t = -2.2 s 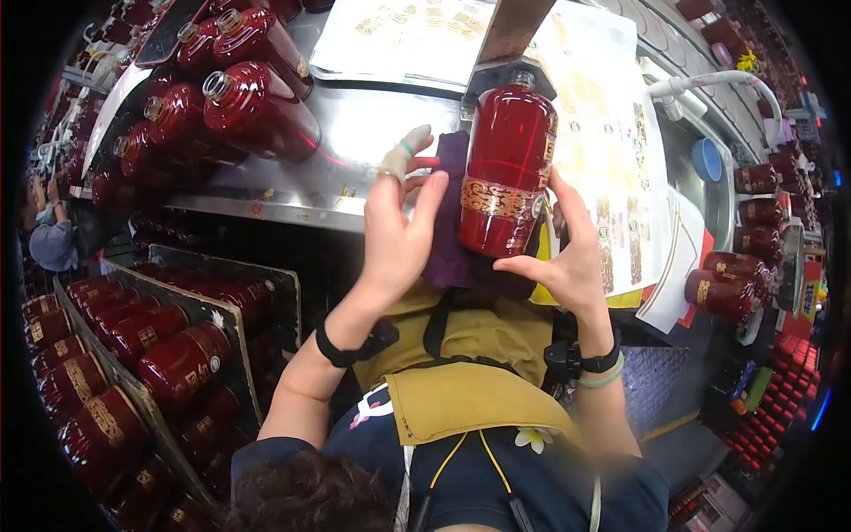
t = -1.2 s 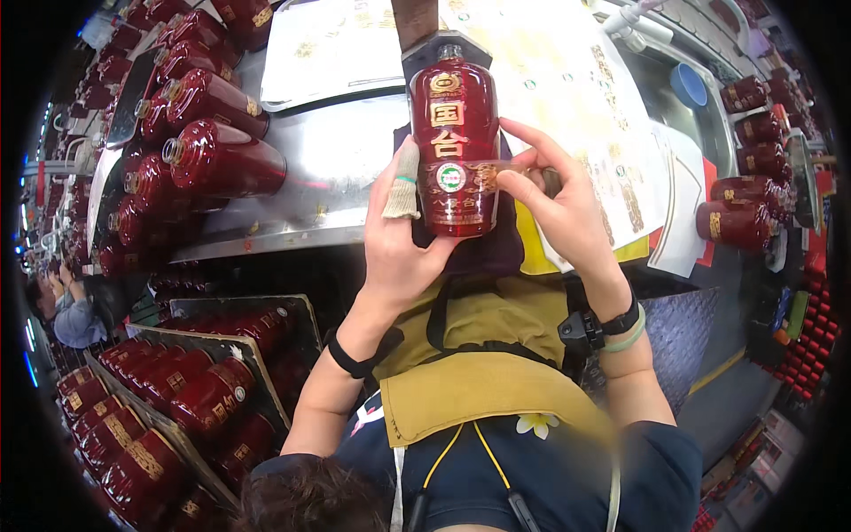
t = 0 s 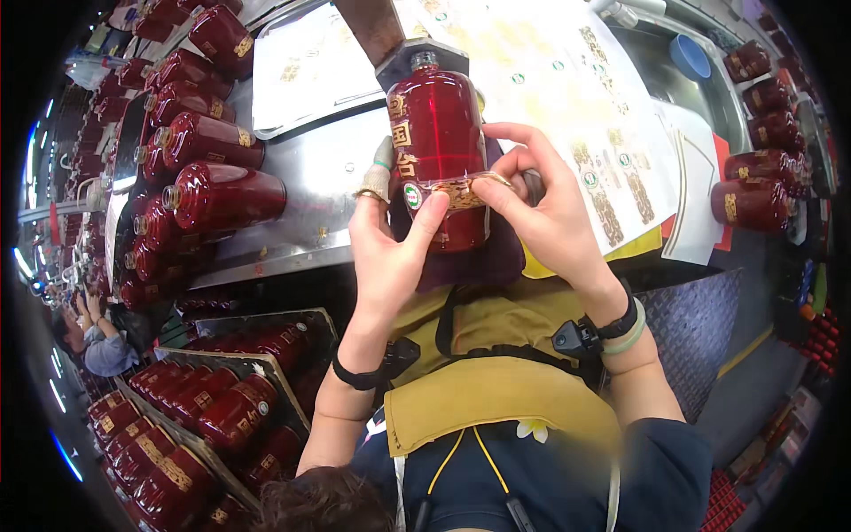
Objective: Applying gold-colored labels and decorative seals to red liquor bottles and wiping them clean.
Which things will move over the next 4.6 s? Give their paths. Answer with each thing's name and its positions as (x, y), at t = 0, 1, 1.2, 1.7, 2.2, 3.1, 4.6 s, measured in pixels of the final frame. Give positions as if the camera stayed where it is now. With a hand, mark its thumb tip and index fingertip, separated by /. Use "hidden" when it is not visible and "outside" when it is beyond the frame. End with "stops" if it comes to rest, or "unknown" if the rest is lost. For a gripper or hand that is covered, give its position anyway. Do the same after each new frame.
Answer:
dark green squeegee: (529, 186) (494, 206) (524, 192) (525, 179) (511, 187) (515, 170) (523, 173)
left hand: (445, 193)/(399, 143) (427, 194)/(398, 142) (428, 194)/(399, 141) (419, 195)/(399, 153) (454, 212)/(410, 143) (421, 191)/(395, 138) (434, 208)/(396, 135)
right hand: (482, 185)/(488, 138) (489, 182)/(483, 158) (520, 170)/(524, 148) (523, 155)/(510, 140) (463, 214)/(480, 142) (470, 186)/(482, 141) (475, 202)/(494, 140)

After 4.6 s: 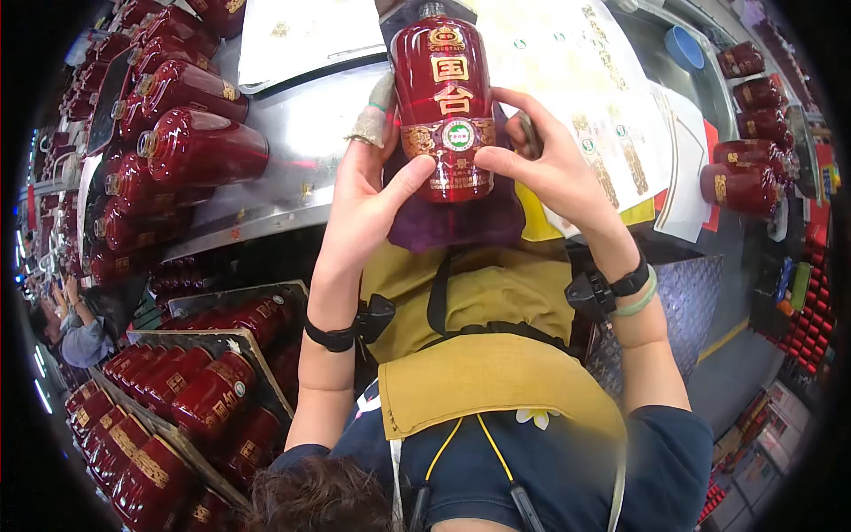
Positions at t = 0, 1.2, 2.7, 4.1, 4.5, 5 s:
dark green squeegee: (525, 132) (436, 253) (512, 138) (511, 156) (504, 152) (482, 147)
left hand: (435, 159)/(396, 86) (324, 162)/(365, 106) (452, 192)/(387, 108) (462, 148)/(393, 96) (453, 144)/(388, 91) (480, 206)/(388, 108)
right hand: (477, 157)/(496, 100) (478, 270)/(458, 265) (527, 145)/(530, 128) (518, 147)/(525, 121) (508, 145)/(513, 119) (484, 137)/(489, 110)

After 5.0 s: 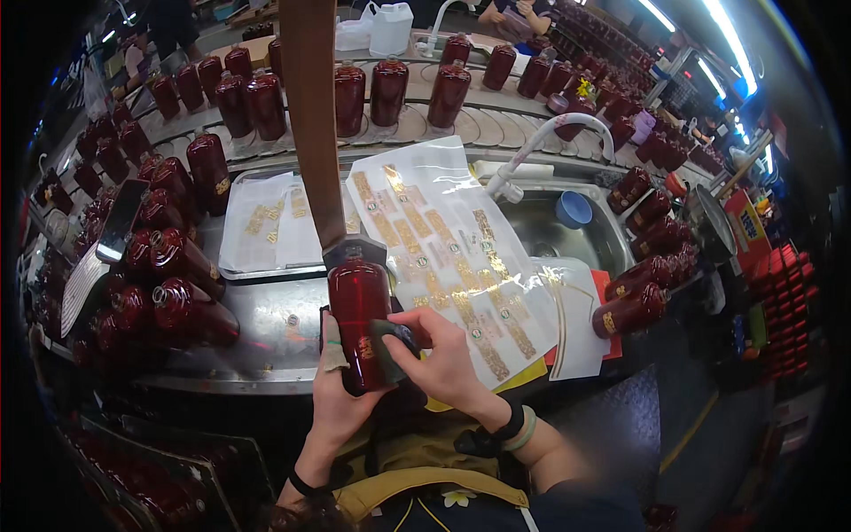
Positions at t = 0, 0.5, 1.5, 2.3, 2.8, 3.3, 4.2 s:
dark green squeegee: (391, 346) (406, 310) (346, 393) hidden hidden (395, 310) (424, 351)
left hand: (395, 387)/(328, 316) (392, 384)/(385, 334) (381, 379)/(332, 333) (382, 379)/(328, 328) (373, 380)/(326, 331) (378, 385)/(361, 333) (367, 381)/(353, 339)
right hand: (392, 339)/(395, 319) (406, 305)/(407, 281) (383, 397)/(361, 388) (378, 320)/(361, 305) (358, 376)/(343, 367) (398, 320)/(398, 299) (418, 356)/(425, 336)

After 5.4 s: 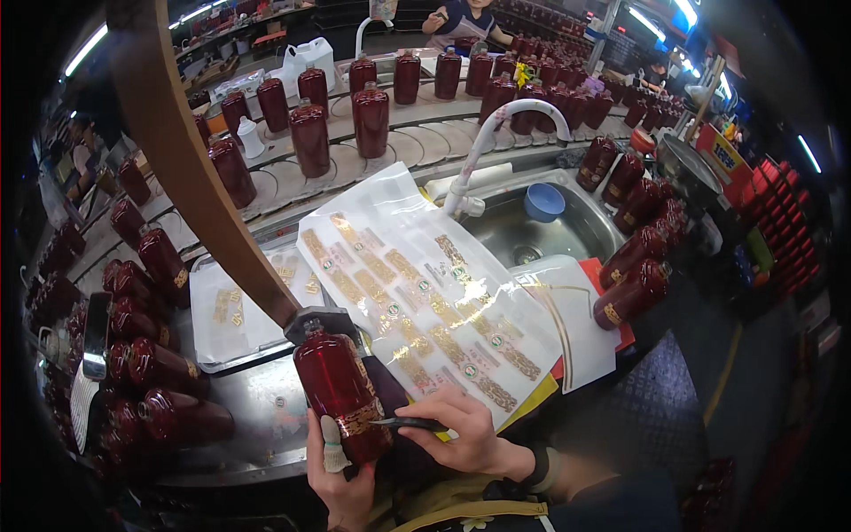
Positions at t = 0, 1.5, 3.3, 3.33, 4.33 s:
dark green squeegee: (407, 423) (406, 434) (346, 385) (354, 371) (355, 410)
left hand: (372, 450)/(324, 415) (366, 447)/(322, 416) (375, 445)/(318, 403) (379, 446)/(323, 403) (371, 440)/(315, 400)
right hand: (402, 429)/(401, 410) (405, 441)/(405, 423) (369, 379)/(357, 377) (373, 369)/(361, 365) (377, 415)/(359, 417)

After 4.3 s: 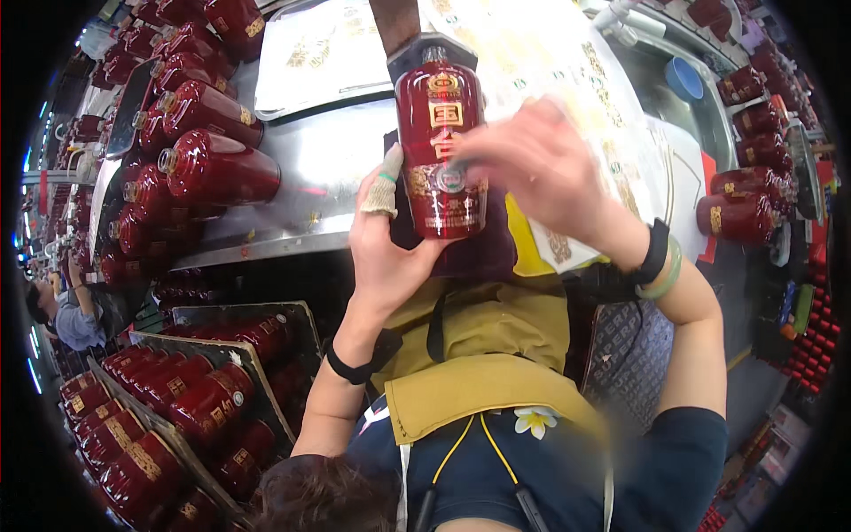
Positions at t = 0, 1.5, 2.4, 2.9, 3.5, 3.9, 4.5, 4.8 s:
dark green squeegee: (456, 170) hidden (422, 232) (434, 189) (544, 138) (514, 197) (501, 206) (508, 201)
left hand: (448, 223)/(401, 152) (457, 232)/(399, 154) (449, 221)/(395, 151) (448, 228)/(396, 154) (440, 230)/(424, 162) (441, 228)/(434, 170) (441, 228)/(436, 173) (439, 228)/(454, 181)
right hand: (480, 186)/(462, 178) (454, 198)/(441, 187) (462, 224)/(445, 216) (468, 206)/(452, 203) (536, 138)/(549, 114) (513, 183)/(513, 160) (502, 187)/(501, 166) (514, 181)/(511, 161)

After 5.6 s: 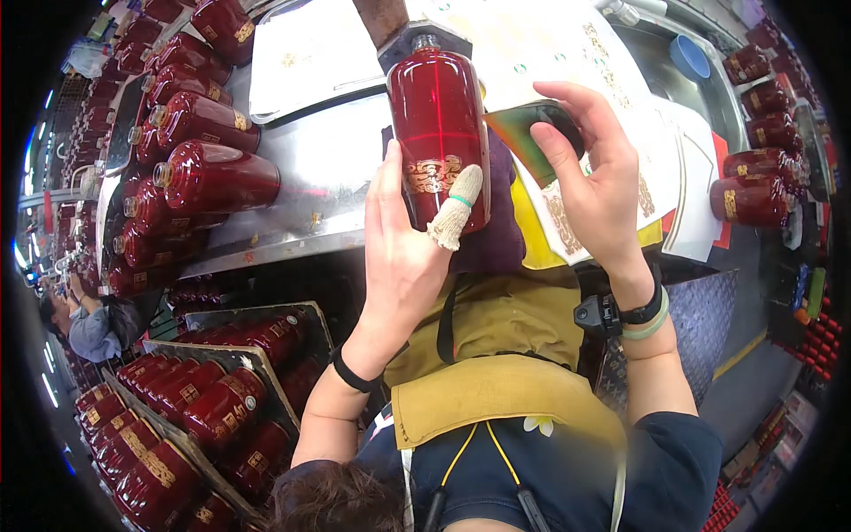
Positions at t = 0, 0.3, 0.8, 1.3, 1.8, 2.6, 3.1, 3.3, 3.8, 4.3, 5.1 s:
dark green squeegee: (532, 138) (519, 137) (521, 121) (474, 143) (436, 232) (437, 49) (451, 223) (469, 109) (537, 40) (552, 117) (565, 163)
left hand: (436, 217)/(469, 171) (450, 218)/(452, 166) (463, 222)/(444, 161) (441, 230)/(403, 174) (452, 214)/(394, 144) (447, 215)/(394, 147) (458, 210)/(399, 139) (453, 219)/(396, 153) (367, 137)/(313, 95) (335, 76)/(302, 69) (360, 106)/(318, 99)
right hand: (540, 126)/(541, 89) (531, 134)/(528, 102) (526, 134)/(525, 105) (498, 199)/(475, 180) (478, 217)/(459, 209) (453, 57)/(444, 40) (493, 228)/(468, 221) (490, 114)/(480, 96) (538, 38)/(541, 14) (568, 103)/(562, 77) (498, 186)/(528, 136)

